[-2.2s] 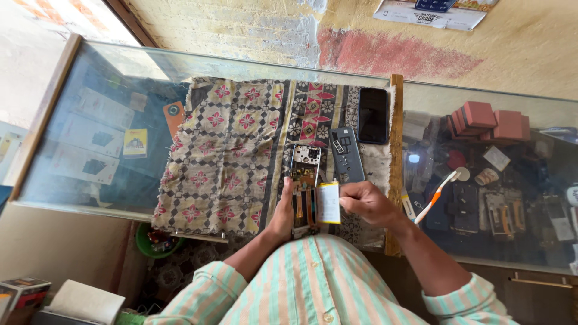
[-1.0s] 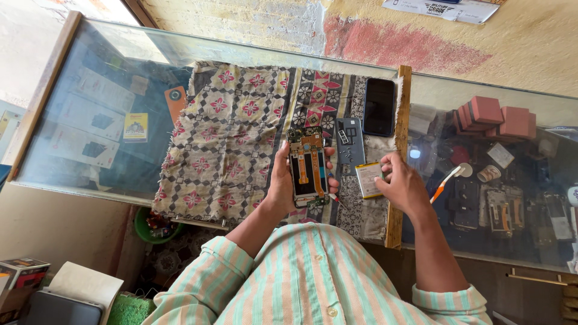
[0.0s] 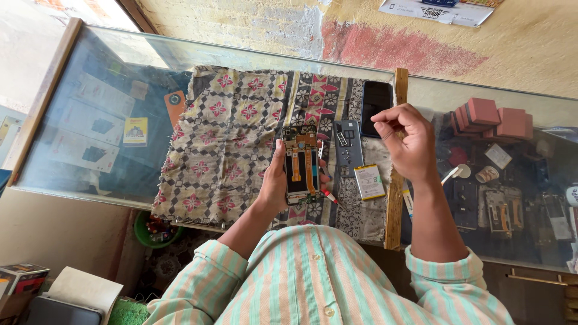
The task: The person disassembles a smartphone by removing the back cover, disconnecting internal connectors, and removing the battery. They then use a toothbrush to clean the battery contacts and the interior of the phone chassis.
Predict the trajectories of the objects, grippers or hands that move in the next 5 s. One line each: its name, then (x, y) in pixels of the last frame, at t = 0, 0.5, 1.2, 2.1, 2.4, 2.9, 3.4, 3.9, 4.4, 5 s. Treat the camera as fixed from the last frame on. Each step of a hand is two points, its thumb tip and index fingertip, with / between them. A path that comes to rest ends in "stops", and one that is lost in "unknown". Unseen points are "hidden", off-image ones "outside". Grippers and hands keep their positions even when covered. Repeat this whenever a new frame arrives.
opened phone chassis with orange flex cables: (302, 165) (310, 171) (307, 168) (308, 160) (309, 166) (316, 168) (319, 166) (314, 168) (311, 167) (309, 160)
left hand: (277, 142)/(316, 143) (290, 149)/(323, 153) (287, 144)/(319, 149) (281, 139)/(319, 136) (286, 143)/(322, 144) (298, 152)/(328, 158) (305, 154)/(327, 165) (292, 146)/(326, 149) (290, 141)/(320, 148) (286, 135)/(315, 143)
right hand: (376, 122)/(376, 120) (323, 161)/(325, 152) (326, 166)/(331, 162) (318, 178)/(317, 174) (319, 167)/(339, 137) (330, 158)/(331, 145) (330, 155)/(331, 144) (334, 152)/(329, 144) (319, 164)/(321, 146) (315, 177)/(321, 141)

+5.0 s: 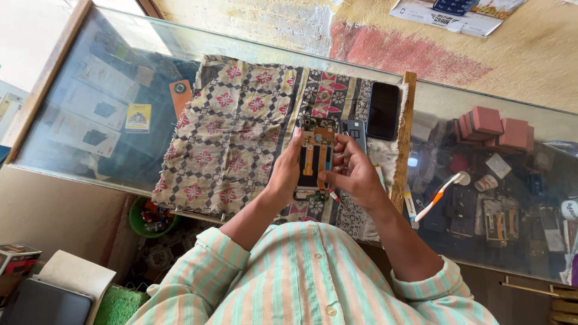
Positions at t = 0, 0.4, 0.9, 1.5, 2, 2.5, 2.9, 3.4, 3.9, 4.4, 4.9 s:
opened phone chassis with orange flex cables: (316, 158) (315, 157) (327, 168) (332, 169) (333, 172) (334, 170) (333, 167) (325, 192) (328, 195) stops
left hand: (296, 131)/(323, 141) (294, 130)/(325, 136) (306, 144)/(328, 149) (316, 151)/(340, 156) (317, 149)/(345, 162) (315, 149)/(339, 159) (322, 156)/(328, 170) (328, 179)/(335, 179) (330, 183)/(336, 186) stops
right hand: (321, 174)/(329, 139) (321, 191)/(325, 149) (324, 159)/(332, 134) (335, 151)/(333, 137) (337, 150)/(333, 139) (337, 151)/(337, 142) (354, 183)/(355, 139) (341, 187)/(341, 172) (344, 195)/(344, 182) (347, 200)/(346, 185) (344, 198)/(345, 187)

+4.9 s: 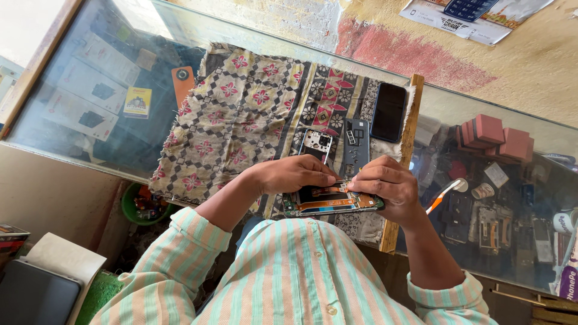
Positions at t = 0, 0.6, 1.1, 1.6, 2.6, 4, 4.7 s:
opened phone chassis with orange flex cables: (332, 199) (339, 196) (338, 196) (338, 197) (336, 196) (339, 180) (326, 155)
left hand: (335, 181)/(339, 187) (340, 190)/(332, 183) (341, 189)/(328, 184) (340, 190)/(328, 184) (336, 177)/(341, 168) (340, 169)/(330, 179) (326, 144)/(317, 154)
right hand: (348, 198)/(350, 187) (352, 196)/(359, 183) (351, 198)/(357, 183) (352, 198)/(357, 185) (351, 191)/(359, 178) (361, 155)/(361, 143) (331, 183)/(334, 165)

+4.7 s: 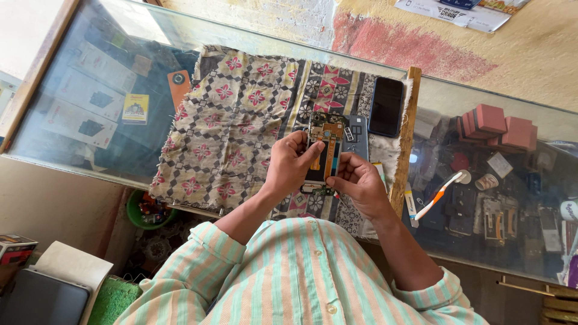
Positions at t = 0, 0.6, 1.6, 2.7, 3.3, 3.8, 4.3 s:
opened phone chassis with orange flex cables: (322, 153) (319, 145) (326, 154) (316, 164) (328, 165) stops
left hand: (322, 143)/(313, 153) (320, 140)/(318, 142) (334, 186)/(338, 169) (317, 164)/(317, 159) (321, 173)/(328, 167) (327, 173)/(328, 166) (324, 177)/(329, 169)
right hand: (328, 181)/(331, 163) (329, 182)/(329, 166) (350, 170)/(344, 148) (425, 202)/(428, 195) (418, 196)/(422, 193) (417, 199)/(420, 196) (426, 194)/(430, 192)

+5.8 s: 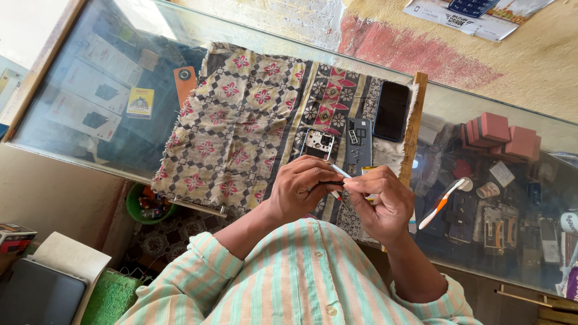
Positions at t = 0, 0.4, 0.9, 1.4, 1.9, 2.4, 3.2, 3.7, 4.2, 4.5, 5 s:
opened phone chassis with orange flex cables: (332, 175) (332, 177) (332, 177) (333, 177) (332, 177) (332, 177) (336, 178) stops
left hand: (337, 186)/(339, 176) (341, 190)/(338, 177) (342, 189)/(341, 177) (343, 188)/(340, 177) (344, 189)/(341, 177) (343, 189)/(341, 177) (343, 195)/(342, 182) (347, 203)/(346, 186) stops
right hand: (347, 185)/(352, 184) (348, 185)/(353, 184) (349, 183)/(355, 183) (352, 183)/(360, 183) (350, 183)/(357, 185) (350, 185)/(357, 185) (353, 191)/(361, 190) (357, 197)/(366, 196) (352, 194)/(358, 195) stops

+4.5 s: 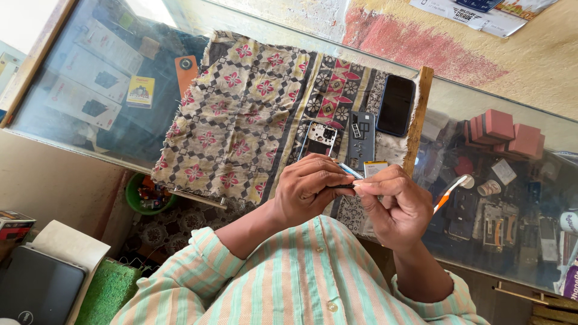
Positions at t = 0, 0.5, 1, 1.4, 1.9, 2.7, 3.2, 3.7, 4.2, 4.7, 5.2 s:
opened phone chassis with orange flex cables: (343, 177) (343, 176) (343, 176) (344, 187) (347, 189) (345, 182) (346, 181) (346, 179) (347, 180) (352, 183) (350, 185)
left hand: (352, 194)/(350, 179) (352, 194)/(350, 177) (352, 192)/(351, 177) (351, 198)/(350, 186) (353, 200)/(356, 187) (351, 198)/(352, 184) (355, 196)/(354, 183) (355, 197)/(355, 182) (356, 197)/(355, 181) (357, 202)/(356, 186) (356, 203)/(356, 189)
right hand: (358, 189)/(364, 187) (358, 188)/(366, 188) (360, 186)/(368, 185) (357, 199)/(360, 192) (365, 196)/(368, 189) (362, 197)/(371, 196) (356, 194)/(366, 199) (360, 194)/(371, 198) (360, 190)/(370, 196) (365, 196)/(376, 195) (366, 198)/(376, 198)

